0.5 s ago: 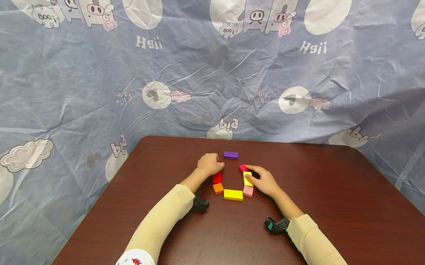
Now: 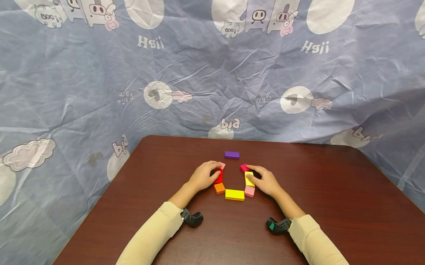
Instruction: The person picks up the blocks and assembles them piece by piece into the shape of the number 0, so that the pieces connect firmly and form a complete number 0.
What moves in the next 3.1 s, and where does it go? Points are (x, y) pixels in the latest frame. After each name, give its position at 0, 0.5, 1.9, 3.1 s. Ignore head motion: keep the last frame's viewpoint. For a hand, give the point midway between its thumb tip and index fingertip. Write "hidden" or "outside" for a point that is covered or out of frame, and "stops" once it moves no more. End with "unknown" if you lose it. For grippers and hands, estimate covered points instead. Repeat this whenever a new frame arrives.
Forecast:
right hand: (252, 171) (252, 171) (236, 154) (237, 160)

